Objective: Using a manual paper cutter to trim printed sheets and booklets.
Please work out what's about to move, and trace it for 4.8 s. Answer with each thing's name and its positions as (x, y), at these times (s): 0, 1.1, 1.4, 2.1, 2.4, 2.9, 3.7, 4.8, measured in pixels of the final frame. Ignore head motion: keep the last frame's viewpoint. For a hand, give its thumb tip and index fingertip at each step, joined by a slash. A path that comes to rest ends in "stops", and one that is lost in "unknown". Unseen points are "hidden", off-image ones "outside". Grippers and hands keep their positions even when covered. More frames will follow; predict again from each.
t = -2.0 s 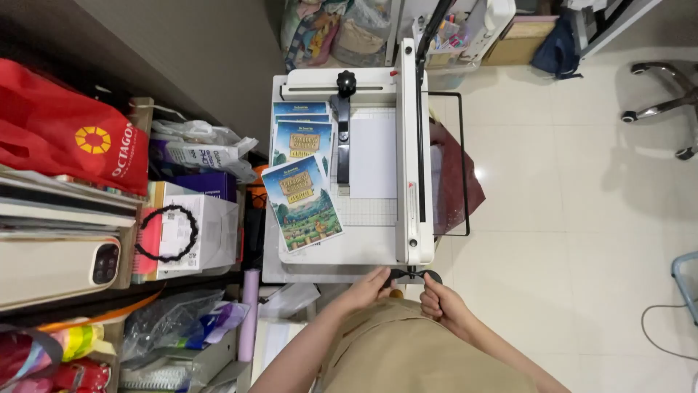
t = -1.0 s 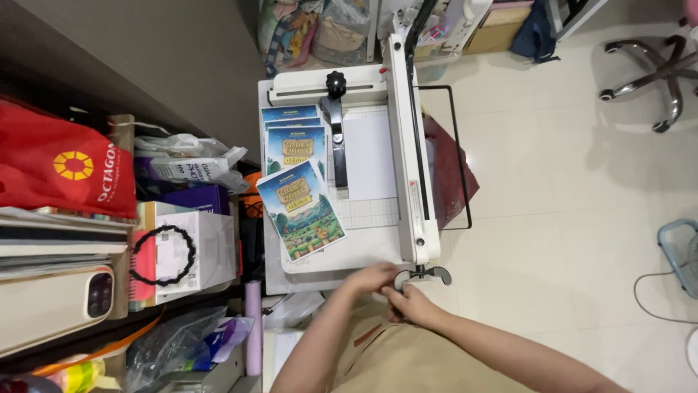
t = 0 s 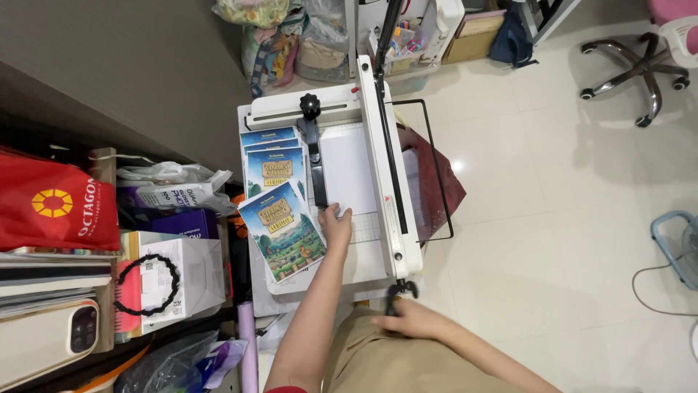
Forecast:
cut page stack, white with a yellow-green printed side: (349, 172) (360, 170) (408, 168) (372, 155) (251, 193) (261, 235) (284, 214) hidden
cut booklet stack with Stardew Valley cover: (282, 230) (282, 230) (283, 233) (284, 239) (206, 298) (216, 284) (274, 233) (292, 262)
left hand: (347, 208)/(338, 205) (316, 232)/(314, 221) (263, 248)/(243, 249) (265, 252)/(261, 247) (189, 327)/(170, 328) (201, 311)/(189, 309) (261, 247)/(247, 245) (267, 289)/(249, 268)
right hand: (372, 321)/(397, 324) (409, 183)/(412, 183) (442, 172)/(442, 178) (439, 140)/(430, 131) (299, 177)/(287, 172) (284, 272)/(282, 270) (317, 240)/(313, 235) (321, 249)/(314, 229)

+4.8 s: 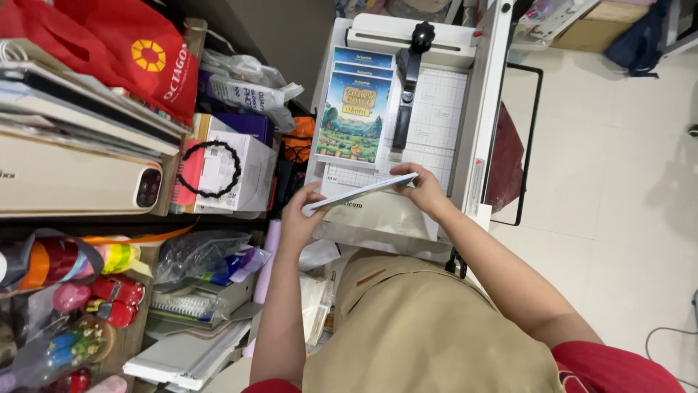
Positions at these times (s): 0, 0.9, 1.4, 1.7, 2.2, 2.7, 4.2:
cut booklet stack with Stardew Valley cover: (361, 192) (369, 190) (369, 188) (368, 186) (372, 190) (373, 191) (351, 134)
left hand: (330, 210)/(320, 184) (336, 203)/(335, 195) (348, 199)/(327, 182) (342, 202)/(332, 188) (336, 206)/(322, 183) (349, 205)/(334, 185) (339, 164)/(321, 166)
right hand: (391, 190)/(391, 169) (396, 192)/(396, 177) (396, 191)/(395, 180) (399, 192)/(397, 169) (411, 191)/(432, 147) (410, 192)/(406, 166) (387, 101)/(377, 90)

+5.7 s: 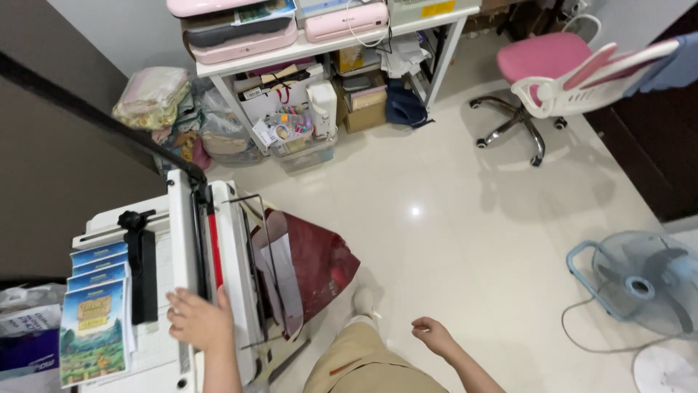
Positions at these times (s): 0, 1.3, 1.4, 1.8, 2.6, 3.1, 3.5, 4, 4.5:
uncut sheet stack, half white and half Stardew Valley cover: (262, 11) (262, 11) (270, 10) outside (322, 85) (362, 216) (352, 335) outside outside
right hand: (413, 329)/(412, 325) (283, 20)/(289, 38) (287, 22)/(288, 34) (290, 12)/(287, 17) (370, 89)/(368, 89) (403, 172)/(392, 166) (413, 300)/(397, 283) outside/(197, 392) outside

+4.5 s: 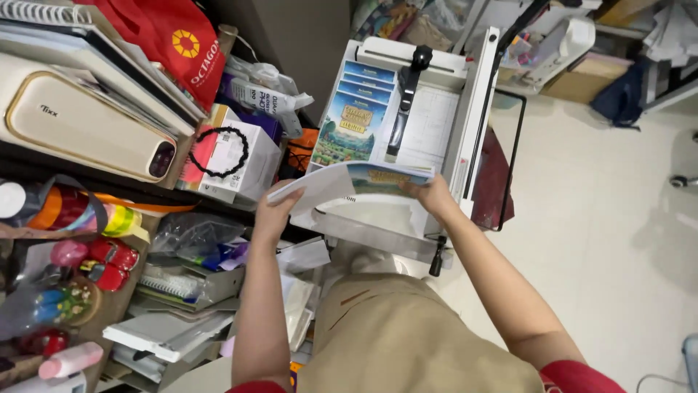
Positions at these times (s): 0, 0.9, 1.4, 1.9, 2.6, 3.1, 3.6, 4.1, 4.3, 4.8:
uncut sheet stack, half white and half Stardew Valley cover: (351, 181) (358, 171) (362, 169) (339, 154) (370, 170) stops
left hand: (305, 191)/(299, 184) (320, 186)/(313, 182) (320, 188)/(316, 184) (315, 164)/(297, 146) (339, 177)/(317, 157) (338, 177)/(316, 157) (324, 179)/(324, 165) (326, 182)/(326, 172) stops
right hand: (394, 185)/(402, 170) (370, 177)/(359, 155) (362, 170)/(360, 167) (396, 161)/(394, 161) (402, 176)/(417, 151) (407, 173)/(433, 148) (420, 168)/(418, 153) (421, 170)/(415, 163) (419, 170)/(414, 163) (416, 167)/(410, 164)

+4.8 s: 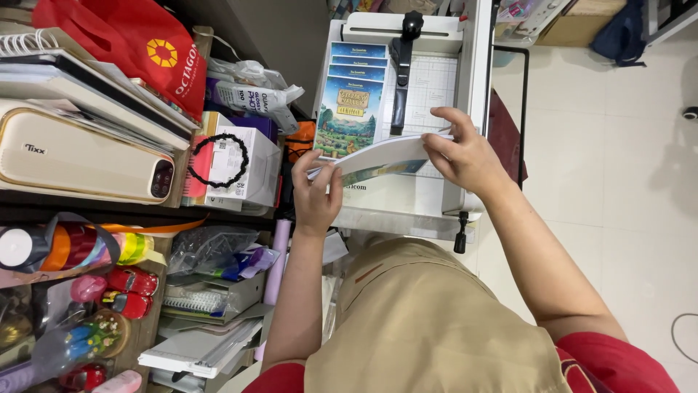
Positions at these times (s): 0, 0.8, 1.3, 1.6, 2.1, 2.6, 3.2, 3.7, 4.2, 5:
left hand: (337, 171)/(335, 164) (350, 175)/(337, 164) (330, 163)/(334, 158) (331, 162)/(335, 158) (352, 159)/(318, 143) (359, 168)/(332, 150) (361, 173)/(342, 161) (361, 174)/(340, 160) (361, 176)/(344, 162) (359, 171)/(346, 155)
right hand: (428, 142)/(422, 140) (404, 163)/(416, 147) (411, 169)/(418, 157) (411, 170)/(419, 157) (416, 164)/(430, 128) (432, 155)/(488, 115) (416, 169)/(419, 152) stops

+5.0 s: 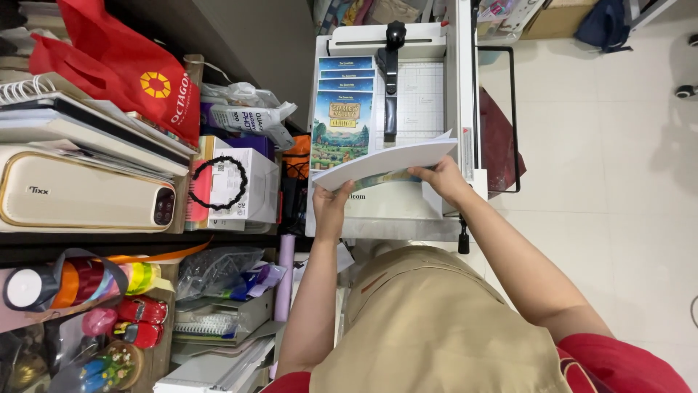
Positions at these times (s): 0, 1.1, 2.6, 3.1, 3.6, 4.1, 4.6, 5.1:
black clamp crank handle: (464, 237) (464, 237) (464, 237) (464, 237) (464, 237) (453, 233) (463, 243) (440, 244)
uncut sheet stack, half white and half Stardew Valley cover: (385, 163) (387, 142) (559, 120) (522, 116) (534, 116) (544, 113) (531, 111) (528, 100)
left hand: (354, 182)/(340, 167) (361, 171)/(351, 178) (471, 162)/(444, 153) (479, 171)/(457, 161) (486, 166)/(460, 161) (452, 205)/(438, 220) (479, 235)/(480, 238) (471, 238)/(457, 248)
right hand: (406, 173)/(409, 156) (414, 157)/(415, 135) (619, 125)/(605, 120) (572, 110)/(562, 108) (585, 114)/(583, 114) (597, 115)/(593, 116) (589, 114)/(583, 114) (586, 99)/(579, 98)

